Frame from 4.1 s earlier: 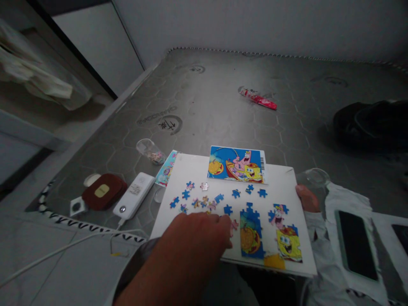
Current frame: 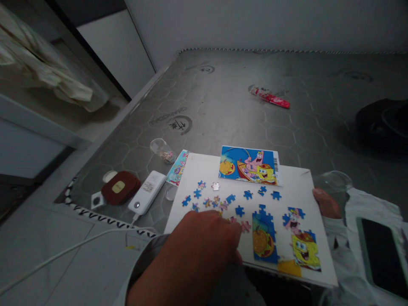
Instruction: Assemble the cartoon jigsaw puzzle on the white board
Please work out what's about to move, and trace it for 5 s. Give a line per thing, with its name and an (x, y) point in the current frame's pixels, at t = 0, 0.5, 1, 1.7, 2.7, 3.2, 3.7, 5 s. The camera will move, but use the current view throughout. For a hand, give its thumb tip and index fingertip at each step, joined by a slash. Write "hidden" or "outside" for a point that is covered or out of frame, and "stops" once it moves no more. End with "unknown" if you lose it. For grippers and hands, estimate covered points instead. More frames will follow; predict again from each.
left hand: (230, 247)/(227, 247) (230, 247)/(227, 244) (225, 242)/(228, 244) (230, 248)/(229, 251) (235, 241)/(236, 246) (233, 236)/(238, 239) (232, 236)/(244, 233) (227, 240)/(242, 240)

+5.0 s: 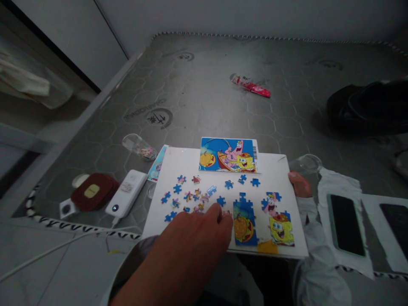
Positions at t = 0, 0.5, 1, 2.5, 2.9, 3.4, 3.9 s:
left hand: (207, 231)/(223, 229) (204, 232)/(225, 231) (204, 228)/(223, 221) (211, 229)/(228, 222) (215, 228)/(226, 228) (215, 228)/(227, 226) (205, 230)/(225, 230)

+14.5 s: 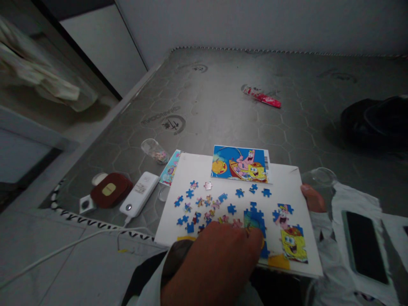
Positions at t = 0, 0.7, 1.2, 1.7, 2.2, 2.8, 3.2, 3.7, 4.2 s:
left hand: (243, 247)/(250, 247) (239, 244)/(249, 246) (236, 246)/(249, 241) (235, 244)/(249, 242) (239, 249)/(256, 245) (242, 247)/(252, 249) (250, 250)/(257, 248) (249, 251)/(252, 254) (256, 255)/(258, 255)

